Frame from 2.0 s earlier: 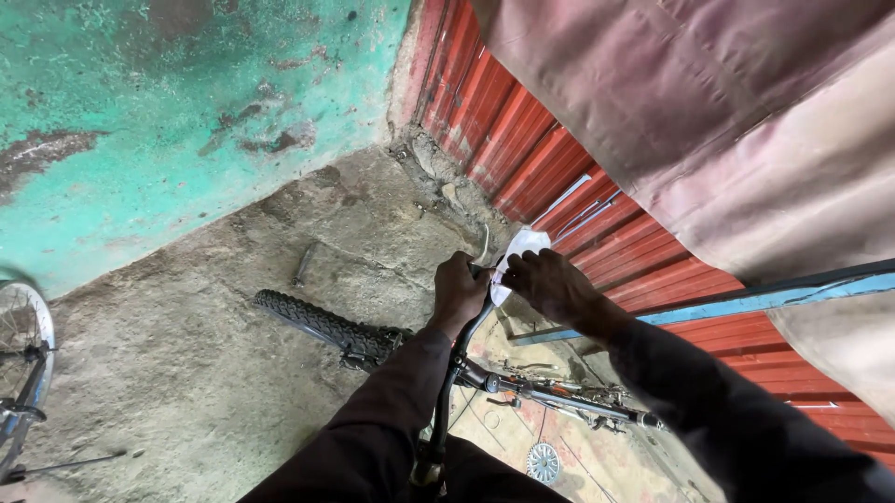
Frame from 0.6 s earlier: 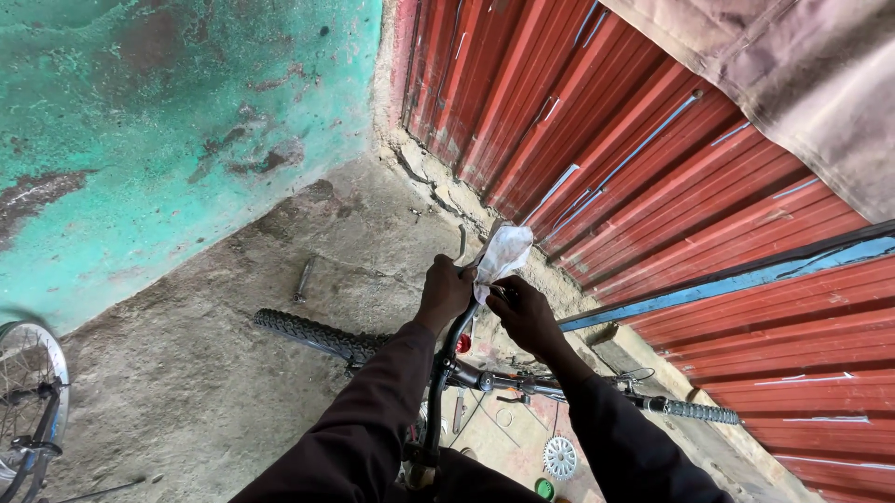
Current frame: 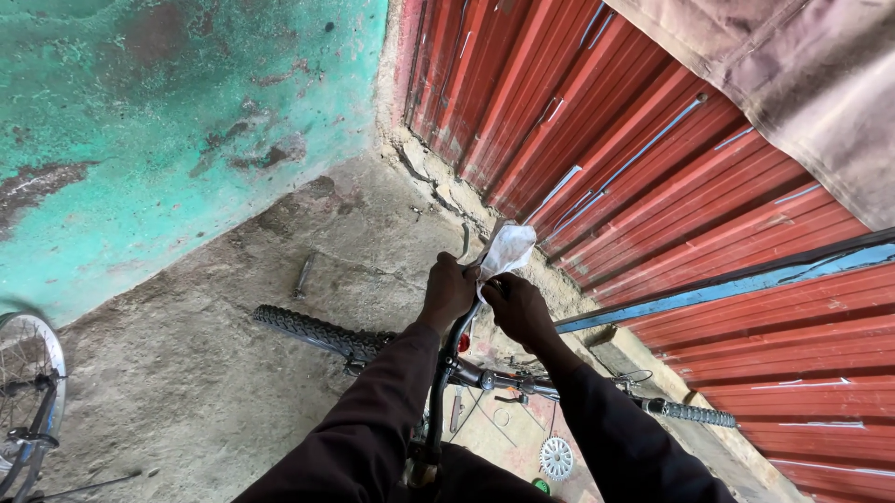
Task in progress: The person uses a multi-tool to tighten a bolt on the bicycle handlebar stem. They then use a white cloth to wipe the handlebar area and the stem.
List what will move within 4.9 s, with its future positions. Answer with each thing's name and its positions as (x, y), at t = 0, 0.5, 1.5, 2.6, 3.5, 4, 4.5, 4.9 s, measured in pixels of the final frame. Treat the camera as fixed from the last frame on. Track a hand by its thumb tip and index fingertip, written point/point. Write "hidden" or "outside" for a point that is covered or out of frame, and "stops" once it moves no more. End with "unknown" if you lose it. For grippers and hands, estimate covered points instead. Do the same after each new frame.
black folding multi-tool: (498, 286) (496, 276) (568, 350) (567, 388) (525, 296) (515, 294) (509, 285) (525, 291)
black mountain bicycle: (494, 380) (494, 382) (508, 374) (521, 383) (523, 381) stops
left hand: (475, 265)/(454, 266) (476, 269)/(456, 270) (507, 283)/(491, 263) (512, 309)/(463, 280) (511, 301)/(494, 292) (510, 285)/(495, 288) (507, 290)/(485, 295) (514, 299)/(492, 298)
right hand: (480, 287)/(487, 287) (496, 288)/(498, 284) (549, 356)/(546, 343) (550, 386)/(548, 375) (514, 288)/(515, 291) (505, 291)/(507, 294) (502, 294)/(508, 296) (517, 293)/(523, 293)

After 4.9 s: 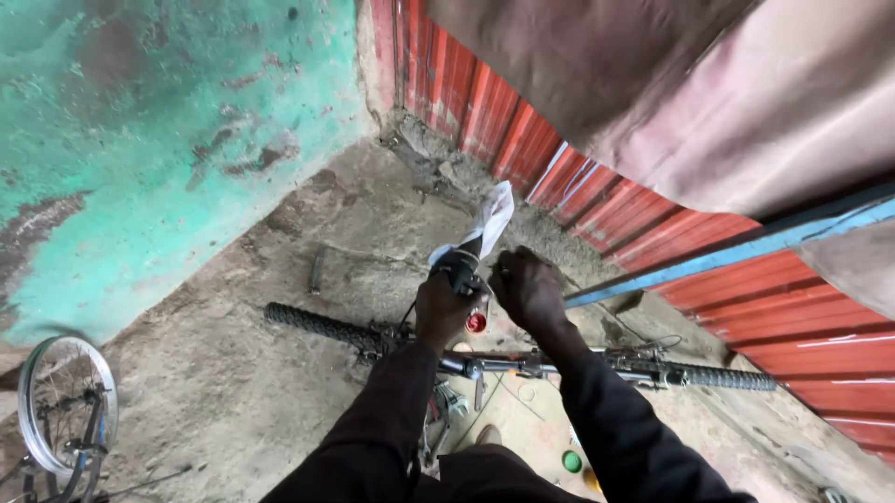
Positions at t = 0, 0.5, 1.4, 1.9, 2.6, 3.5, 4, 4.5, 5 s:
black folding multi-tool: (503, 272) (509, 272) (494, 295) (492, 295) (502, 293) (509, 288) (509, 287) (525, 285) (490, 301)
left hand: (485, 285)/(465, 285) (488, 285)/(465, 285) (481, 297)/(466, 296) (475, 299)/(467, 297) (477, 293)/(463, 294) (464, 258)/(467, 278) (465, 285)/(446, 258) (478, 285)/(458, 261) (450, 265)/(448, 280)
right hand: (494, 276)/(502, 275) (498, 270)/(507, 273) (480, 293)/(493, 303) (483, 299)/(494, 303) (484, 286)/(497, 298) (486, 271)/(499, 282) (482, 273)/(493, 282) (510, 269)/(508, 276) (488, 284)/(474, 289)

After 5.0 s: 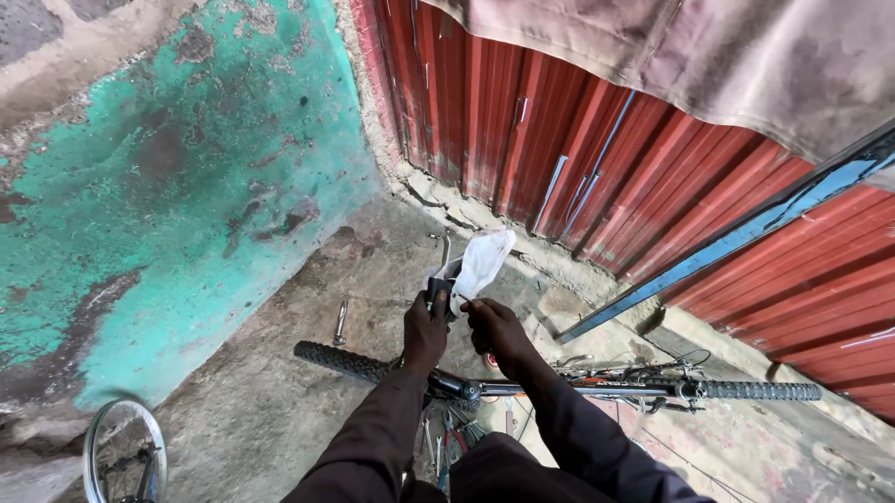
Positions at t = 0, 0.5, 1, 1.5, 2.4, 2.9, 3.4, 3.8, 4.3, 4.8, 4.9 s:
black folding multi-tool: (477, 319) (469, 323) (482, 331) (472, 314) (476, 315) (479, 336) (471, 337) (469, 341) (470, 312) (521, 289) (504, 308)
left hand: (440, 291)/(442, 305) (445, 299)/(438, 304) (448, 316)/(435, 304) (450, 317)/(438, 309) (449, 309)/(435, 300) (449, 317)/(434, 308) (447, 319)/(432, 309) (450, 315)/(434, 308) stops
right hand: (472, 302)/(462, 309) (464, 307)/(456, 318) (467, 305)/(459, 318) (470, 320)/(475, 313) (469, 303)/(469, 319) (467, 303)/(462, 318) (464, 304)/(456, 319) (458, 308)/(453, 322) (460, 315)/(463, 307) (501, 297)/(504, 290) (484, 306)/(494, 312)

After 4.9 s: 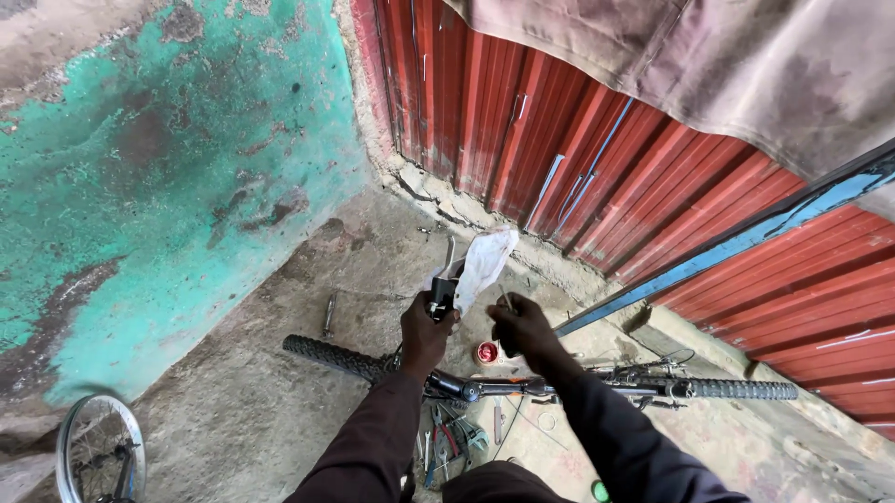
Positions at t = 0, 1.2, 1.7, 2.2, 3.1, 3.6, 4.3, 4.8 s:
black folding multi-tool: (509, 309) (471, 300) hidden hidden hidden hidden (527, 367) (499, 357)
left hand: (453, 311)/(440, 299) (452, 317)/(442, 300) (448, 313)/(439, 297) (452, 317)/(442, 304) (457, 293)/(447, 305) (446, 298)/(449, 310) (465, 328)/(454, 315) (460, 306)/(444, 294)
right hand: (489, 306)/(498, 312) (458, 303)/(469, 313) (473, 304)/(469, 291) (476, 294)/(475, 278) (459, 316)/(456, 308) (478, 316)/(482, 313) (533, 336)/(525, 353) (515, 330)/(494, 339)

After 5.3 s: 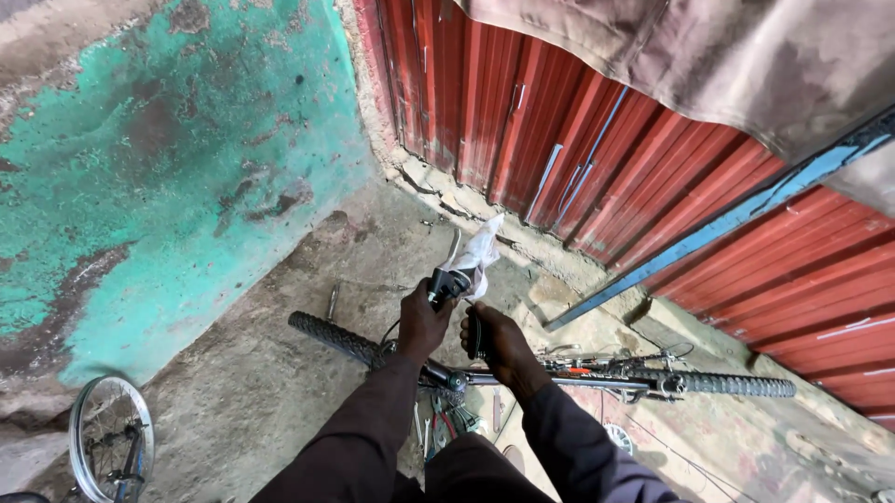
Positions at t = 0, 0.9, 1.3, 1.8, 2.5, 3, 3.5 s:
black folding multi-tool: (477, 335) (485, 317) (475, 292) (494, 311) (492, 315) (567, 280) (615, 441)
black mountain bicycle: (485, 377) (491, 380) (490, 381) (490, 381) (489, 378) (489, 368) (517, 344)
left hand: (452, 299)/(437, 287) (455, 288)/(447, 290) (453, 291)/(445, 290) (452, 292)/(441, 291) (456, 291)/(441, 287) (449, 284)/(437, 279) (463, 272)/(454, 267)
right hand: (477, 302)/(465, 312) (474, 291)/(470, 304) (474, 299)/(479, 286) (482, 282)/(466, 304) (470, 297)/(470, 307) (546, 278)/(549, 272) (621, 424)/(617, 415)

